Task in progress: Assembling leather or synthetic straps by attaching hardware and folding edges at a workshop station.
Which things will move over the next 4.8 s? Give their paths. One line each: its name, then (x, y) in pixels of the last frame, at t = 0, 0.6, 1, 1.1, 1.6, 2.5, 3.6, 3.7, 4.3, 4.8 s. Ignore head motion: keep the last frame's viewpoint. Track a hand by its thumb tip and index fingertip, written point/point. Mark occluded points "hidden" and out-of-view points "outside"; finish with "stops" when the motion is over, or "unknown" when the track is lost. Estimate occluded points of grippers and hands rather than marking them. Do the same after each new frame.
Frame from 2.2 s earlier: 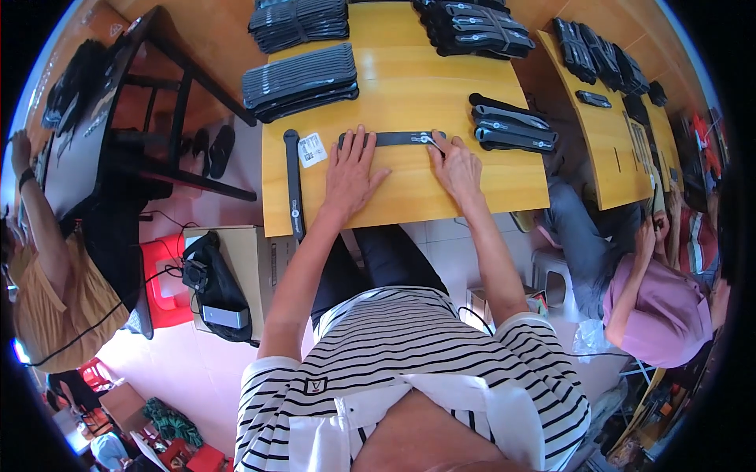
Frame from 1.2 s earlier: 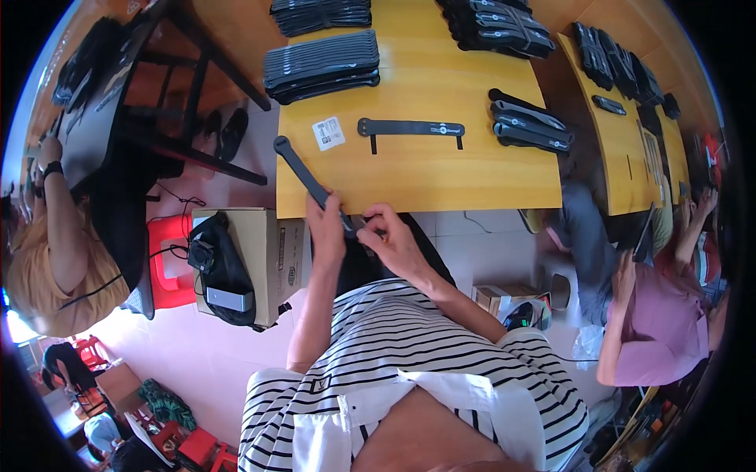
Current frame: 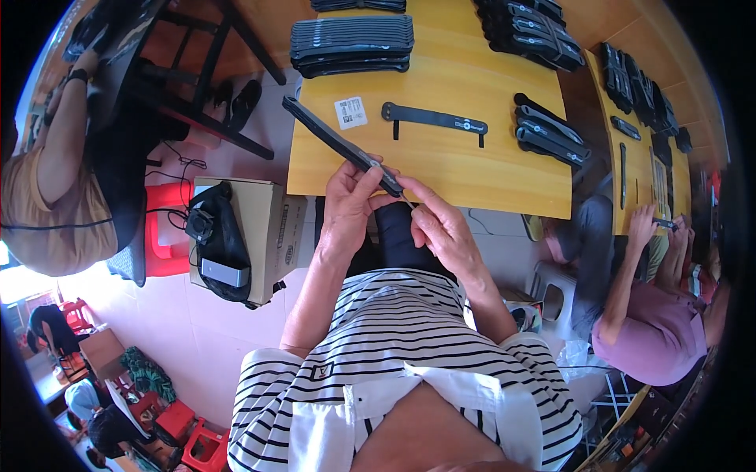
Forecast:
stack of black logo straps: (343, 146) (330, 143) (330, 146) (336, 143) (347, 135) (347, 137) (345, 136) (347, 136) (357, 130) (337, 133)
yellow-handled awl: (416, 214) (419, 220) (434, 238) (426, 222) (441, 245) (441, 248) (436, 240) (441, 246) (437, 243) (428, 237)
left hand: (372, 166)/(380, 158) (385, 179)/(379, 161) (390, 181)/(384, 162) (390, 181)/(385, 162) (400, 182)/(396, 165) (403, 184)/(394, 167) (396, 187)/(398, 176) (399, 191)/(403, 178) (407, 203)/(401, 180) (409, 192)/(397, 169)
right hand: (417, 213)/(402, 182) (416, 218)/(403, 185) (423, 217)/(410, 185) (423, 219)/(411, 186) (433, 220)/(415, 191) (431, 226)/(414, 192) (426, 225)/(411, 195) (429, 227)/(411, 200) (423, 225)/(405, 203) (418, 209)/(403, 185)

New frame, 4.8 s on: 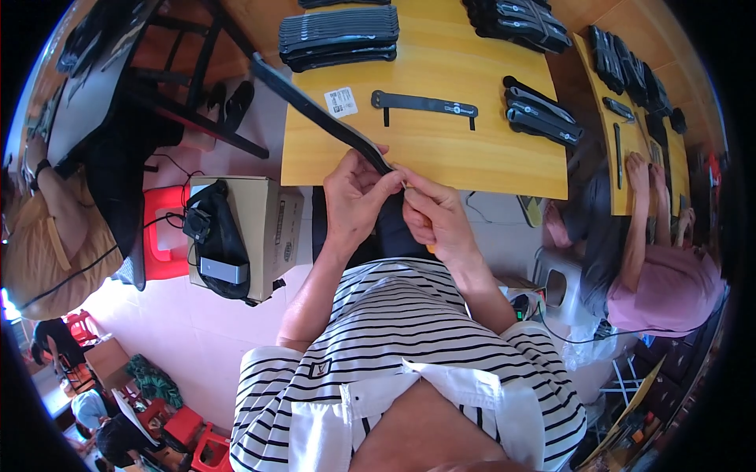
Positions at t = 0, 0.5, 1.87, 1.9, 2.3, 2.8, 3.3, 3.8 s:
stack of black logo straps: (327, 122) (341, 116) (339, 121) (339, 121) (317, 140) (326, 130) (376, 128) (368, 131)
yellow-handled awl: (423, 219) (424, 191) (423, 190) (422, 190) (411, 192) (417, 189) (410, 196) (415, 200)
left hand: (401, 174)/(387, 153) (397, 179)/(394, 158) (391, 161)/(398, 149) (392, 161)/(397, 148) (386, 158)/(390, 152) (383, 160)/(392, 158) (396, 165)/(403, 176) (385, 156)/(404, 171)
right hand: (411, 191)/(395, 169) (419, 187)/(397, 171) (419, 192)/(404, 162) (418, 193)/(404, 162) (407, 192)/(401, 159) (414, 189)/(405, 169) (413, 196)/(409, 181) (418, 205)/(403, 185)

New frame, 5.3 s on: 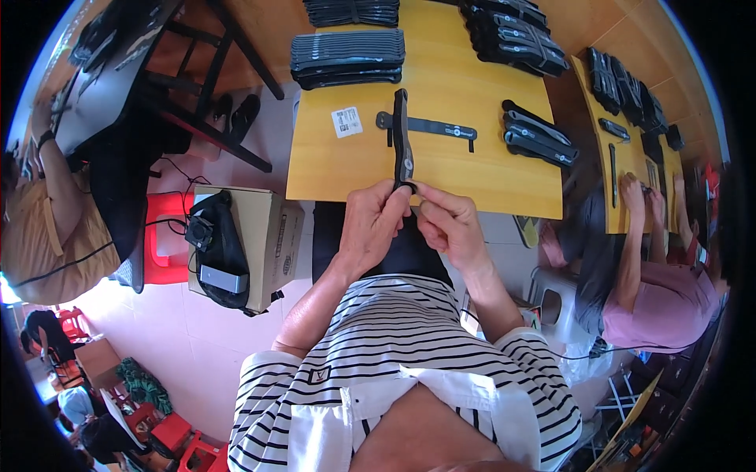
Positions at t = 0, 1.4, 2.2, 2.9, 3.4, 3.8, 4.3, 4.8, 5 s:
stack of black logo straps: (402, 142) (445, 161) (455, 126) (452, 160) (330, 142) (331, 135) stops
yellow-handled awl: hidden (455, 173) (478, 151) (541, 51) (581, 64) (509, 165) (498, 187) (494, 160) (493, 155)
single black logo strap: hidden hidden hidden (521, 68) (525, 14) (450, 110) (422, 175) (428, 138) (430, 133)
left hand: (406, 190)/(403, 211) (440, 188)/(437, 211) (454, 142)/(454, 164) (413, 210)/(412, 235) (327, 181)/(344, 205) (380, 202)/(397, 209) (385, 168)/(391, 164) (384, 127)/(387, 126) (383, 123)/(382, 125)
right hand: (427, 206)/(412, 183) (445, 182)/(451, 198) (476, 115)/(483, 134) (554, 19)/(562, 34) (579, 18)/(577, 37) (500, 159)/(495, 156) (475, 185)/(475, 174) (477, 147)/(478, 146) (476, 141)/(476, 140)

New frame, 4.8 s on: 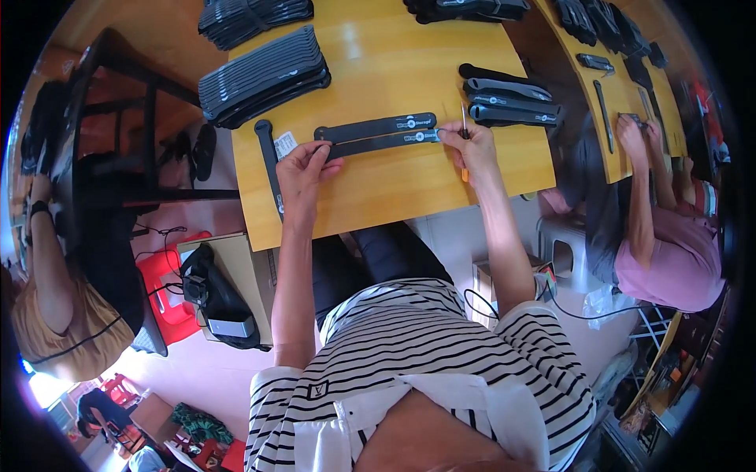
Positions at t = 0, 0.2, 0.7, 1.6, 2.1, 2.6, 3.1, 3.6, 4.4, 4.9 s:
stack of black logo straps: (273, 171) (273, 171) (273, 171) (273, 171) (273, 171) (273, 171) (273, 171) (273, 171) (273, 196) (308, 201)
yellow-handled awl: (464, 144) (462, 137) (458, 125) (458, 122) (456, 121) (454, 120) (454, 119) (451, 116) (425, 188) (370, 242)
left hand: (325, 146)/(330, 143) (325, 140)/(326, 140) (326, 138)/(322, 140) (326, 137)/(321, 141) (326, 135)/(320, 140) (327, 134)/(320, 139) (324, 133)/(317, 136) (321, 134)/(312, 139) (286, 213)/(275, 209) (335, 216)/(336, 207)
right hand: (441, 134)/(442, 132) (439, 126)/(438, 124) (437, 124)/(440, 119) (437, 123)/(443, 120) (438, 122)/(443, 120) (439, 121)/(444, 121) (440, 119)/(444, 118) (439, 118)/(441, 116) (409, 188)/(410, 187) (346, 248)/(345, 224)

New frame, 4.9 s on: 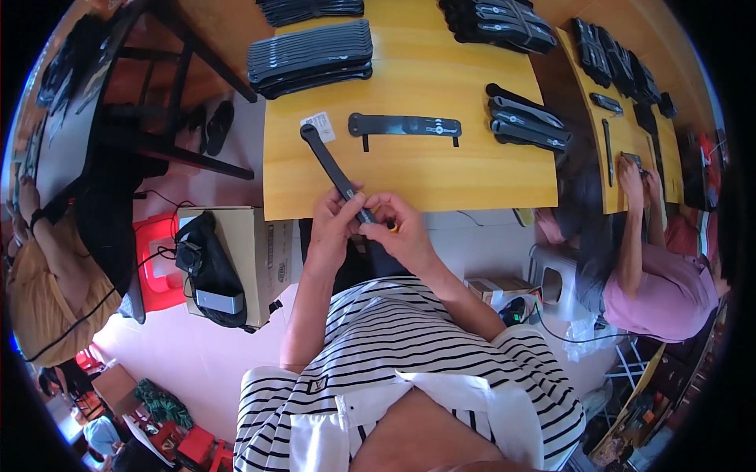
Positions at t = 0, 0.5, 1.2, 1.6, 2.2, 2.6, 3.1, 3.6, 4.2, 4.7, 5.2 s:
stack of black logo straps: (337, 176) (320, 177) (316, 167) (316, 165) (364, 234) (377, 254) (313, 165) (326, 162) (313, 169) (337, 176) (341, 184)
yellow-handled awl: (389, 224) (418, 233) (402, 223) (423, 238) (417, 242) (410, 244) (413, 237) (421, 241) (407, 233) (399, 234) (418, 250)
left hand: (358, 196)/(359, 189) (350, 187)/(359, 186) (368, 188)/(362, 181) (382, 186)/(373, 175) (397, 201)/(388, 183) (395, 202)/(392, 182) (382, 188)/(380, 172) (370, 185)/(375, 179) (370, 196)/(370, 181) (358, 201)/(371, 200) (382, 225)/(375, 231)
right hand: (365, 226)/(367, 204) (412, 206)/(392, 190) (398, 222)/(383, 192) (409, 213)/(393, 187) (406, 216)/(396, 184) (403, 209)/(397, 179) (406, 209)/(399, 184) (406, 216)/(399, 205) (402, 217)/(397, 190) (399, 233)/(377, 211) (396, 230)/(377, 207)

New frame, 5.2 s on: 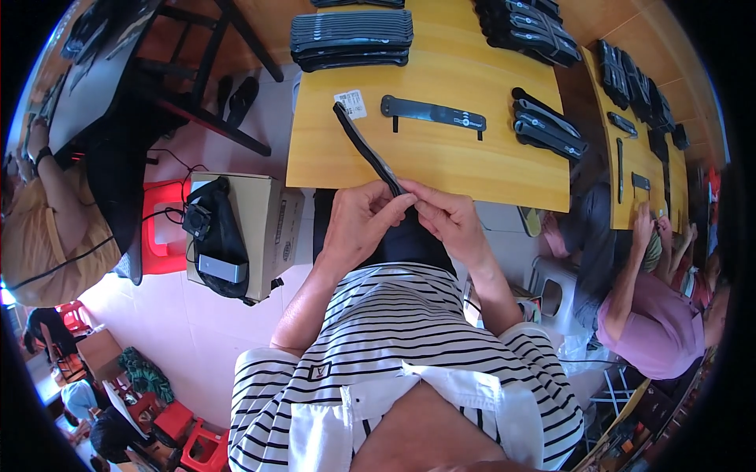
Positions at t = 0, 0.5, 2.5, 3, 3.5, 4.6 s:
stack of black logo straps: (370, 156) (379, 156) (462, 178) (335, 174) (321, 140) (326, 138)
yellow-handled awl: (439, 227) (456, 245) (523, 157) (587, 87) (574, 159) (497, 194)
single black logo strap: hidden hidden (503, 135) (586, 54) (553, 101) (426, 167)
left hand: (407, 198)/(398, 205) (405, 205)/(385, 216) (428, 219)/(418, 239) (330, 214)/(342, 232) (333, 164)/(325, 189) (388, 147)/(401, 148)
right hand: (419, 205)/(404, 181) (427, 204)/(405, 186) (530, 109)/(538, 130) (614, 50)/(614, 69) (576, 119)/(573, 114) (477, 185)/(473, 187)

